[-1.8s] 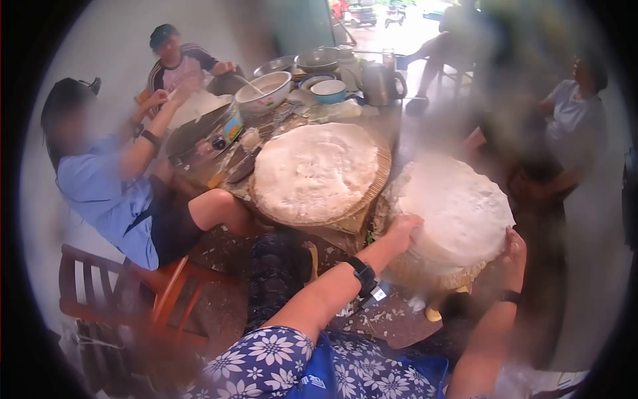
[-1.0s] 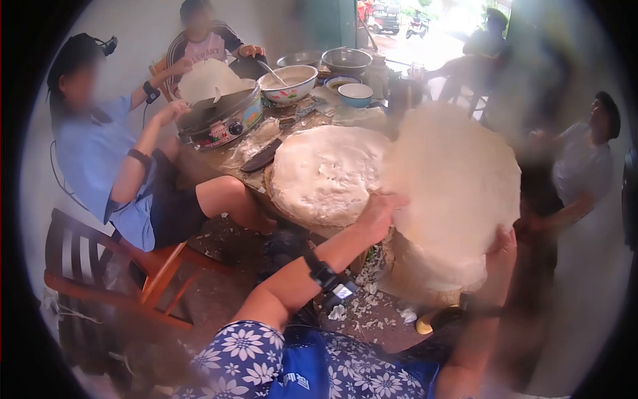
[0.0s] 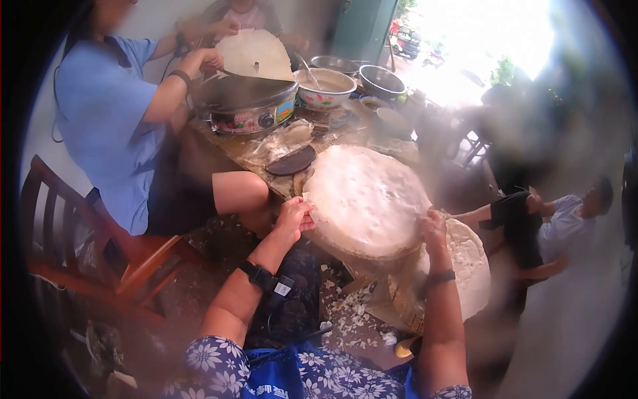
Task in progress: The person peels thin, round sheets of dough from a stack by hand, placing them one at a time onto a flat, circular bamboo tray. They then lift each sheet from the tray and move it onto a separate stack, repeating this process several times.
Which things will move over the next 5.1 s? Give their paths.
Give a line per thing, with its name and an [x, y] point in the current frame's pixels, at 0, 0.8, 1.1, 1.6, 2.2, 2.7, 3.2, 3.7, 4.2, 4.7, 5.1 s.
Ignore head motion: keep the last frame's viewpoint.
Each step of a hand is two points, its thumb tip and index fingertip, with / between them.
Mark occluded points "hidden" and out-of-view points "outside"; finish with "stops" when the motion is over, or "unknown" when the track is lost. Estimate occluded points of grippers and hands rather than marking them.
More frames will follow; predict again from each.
left hand: [313, 203]/[312, 201] [315, 206]/[311, 203] [308, 205]/[298, 192] [394, 218]/[394, 200] [412, 212]/[411, 196] [346, 177]/[338, 163] [409, 212]/[411, 208] [434, 275]/[439, 272] [400, 265]/[406, 245] [351, 225]/[348, 216] [329, 206]/[340, 210]
right hand: [420, 217]/[421, 210] [435, 286]/[433, 280] [444, 292]/[443, 286] [451, 300]/[454, 294] [449, 302]/[452, 294] [445, 300]/[447, 292] [451, 298]/[452, 291] [460, 304]/[462, 297] [461, 306]/[463, 299] [456, 305]/[458, 298] [454, 306]/[456, 299]

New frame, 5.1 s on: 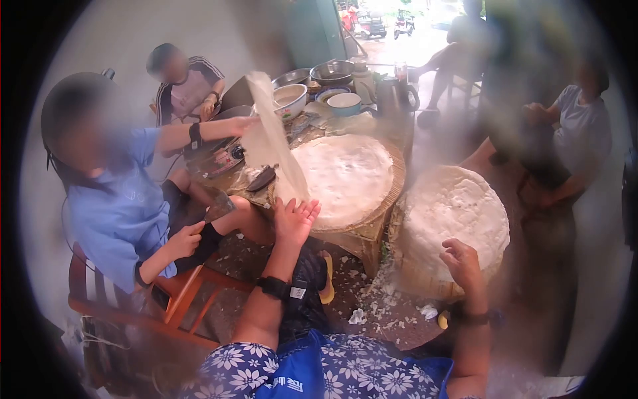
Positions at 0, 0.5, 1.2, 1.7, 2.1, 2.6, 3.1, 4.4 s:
torn round dough sheet: [271, 145] [323, 178] [337, 175] [340, 178] [333, 179] stops
left hand: [277, 197]/[298, 198] [285, 202]/[286, 201] [329, 209]/[324, 203] [325, 217]/[319, 212] [270, 196]/[266, 191] [274, 174]/[268, 170] [275, 188]/[275, 185] [352, 156]/[355, 144]
right hand: [444, 255]/[446, 247] [443, 256]/[445, 247] [442, 256]/[445, 247] [446, 257]/[448, 248] [439, 257]/[440, 248] [431, 257]/[434, 249] [434, 258]/[436, 250] [367, 230]/[367, 217]

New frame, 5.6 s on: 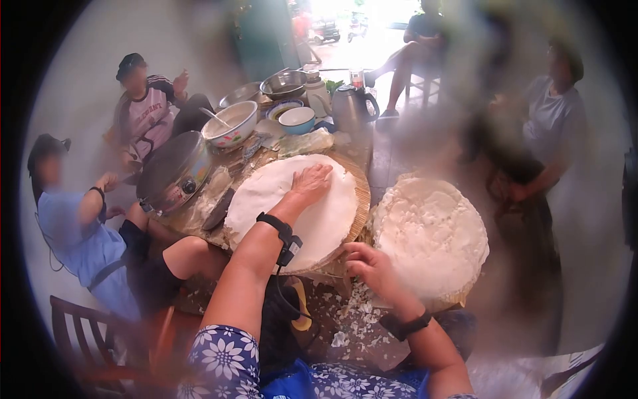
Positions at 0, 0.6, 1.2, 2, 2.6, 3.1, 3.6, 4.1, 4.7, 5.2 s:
bumpy round dough sheet: [432, 234] [432, 234] [432, 234] [432, 234] [427, 230] [397, 197] [293, 211] stops
left hand: [327, 181]/[329, 169] [374, 254]/[378, 235] [372, 276]/[365, 264] [392, 275]/[389, 267] [399, 251]/[394, 241] [346, 245]/[346, 232] [237, 234]/[235, 230] [243, 239]/[232, 233] [246, 242]/[235, 234] [248, 245]/[229, 236]
right hand: [352, 265]/[348, 250] [443, 245]/[438, 235] [492, 245]/[491, 242] [482, 247]/[482, 247] [482, 238]/[484, 239] [465, 225]/[466, 225] [347, 198]/[347, 199] [347, 207]/[352, 198] stops

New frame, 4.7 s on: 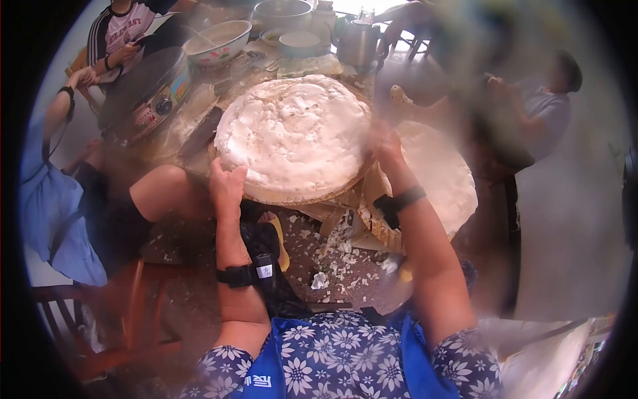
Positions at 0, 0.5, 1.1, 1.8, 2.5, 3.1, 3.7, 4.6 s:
thin round dough sheet: [434, 177] [434, 177] [434, 177] [434, 177] [435, 182] [436, 182] [439, 184] [358, 122]
left hand: [243, 168]/[226, 159] [246, 171]/[219, 161] [359, 196]/[361, 175] [401, 207]/[392, 198] [399, 207]/[388, 197] [396, 194]/[388, 188] [411, 170]/[406, 161] [291, 127]/[280, 107]
right hand: [365, 134]/[369, 123] [363, 135]/[368, 125] [474, 185]/[470, 183] [476, 203]/[475, 201] [474, 198]/[474, 194] [481, 194]/[481, 189] [485, 194]/[487, 185] [439, 149]/[439, 129]

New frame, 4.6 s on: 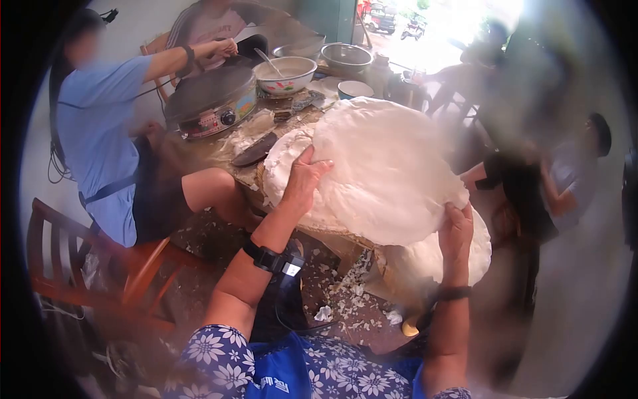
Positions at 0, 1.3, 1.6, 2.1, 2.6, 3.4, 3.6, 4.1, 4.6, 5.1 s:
thin round dough sheet: [387, 171] [336, 178] stops
thin round dough sheet: [429, 259] [429, 259] [429, 259] [429, 259] [429, 259] [429, 259] [429, 259] [429, 259] [483, 252] [495, 256]
left hand: [330, 163]/[325, 145] [268, 170]/[262, 153] [268, 169]/[260, 153] [270, 171]/[267, 154] [273, 168]/[272, 150] [406, 255]/[403, 242] [409, 253]/[404, 240] [408, 247]/[406, 238] [407, 247]/[403, 235] [414, 236]/[410, 231]
right hand: [451, 203]/[454, 186] [381, 197]/[378, 195] [382, 197]/[379, 196] [385, 201]/[388, 195] [434, 218]/[437, 213] [490, 265]/[490, 264] [491, 266]/[491, 265] [491, 266]/[489, 265] [491, 258]/[491, 259] [494, 260]/[494, 254]

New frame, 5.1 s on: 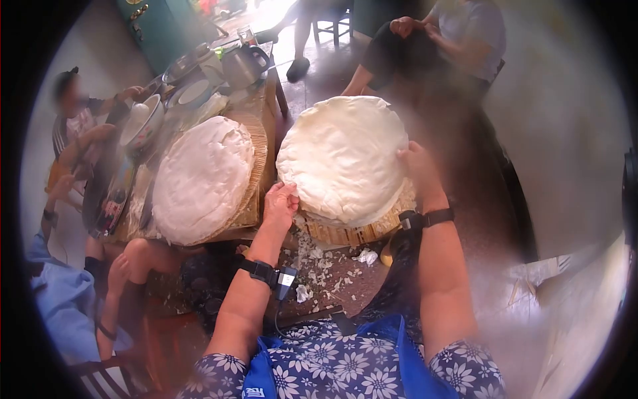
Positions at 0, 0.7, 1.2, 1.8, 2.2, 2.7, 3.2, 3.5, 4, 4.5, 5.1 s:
thin round dough sheet: [343, 160] [332, 125] [197, 171] [207, 180] [204, 178] [197, 179] [220, 192] [220, 194] [324, 143] [343, 161] [342, 161]
left hand: [294, 185]/[290, 182] [267, 147]/[264, 128] [151, 210]/[147, 200] [164, 220]/[161, 210] [165, 225]/[162, 217] [151, 214]/[151, 205] [170, 233]/[171, 218] [175, 232]/[167, 214] [266, 169]/[264, 149] [296, 187]/[296, 188] [296, 188]/[287, 181]
right hand: [399, 152]/[397, 145] [408, 135]/[404, 126] [247, 146]/[239, 139] [359, 154]/[356, 152] [420, 152]/[418, 150] [408, 150]/[405, 149] [284, 170]/[278, 171] [285, 177]/[284, 175] [401, 137]/[397, 136] [403, 145]/[404, 144] [402, 149]/[407, 138]

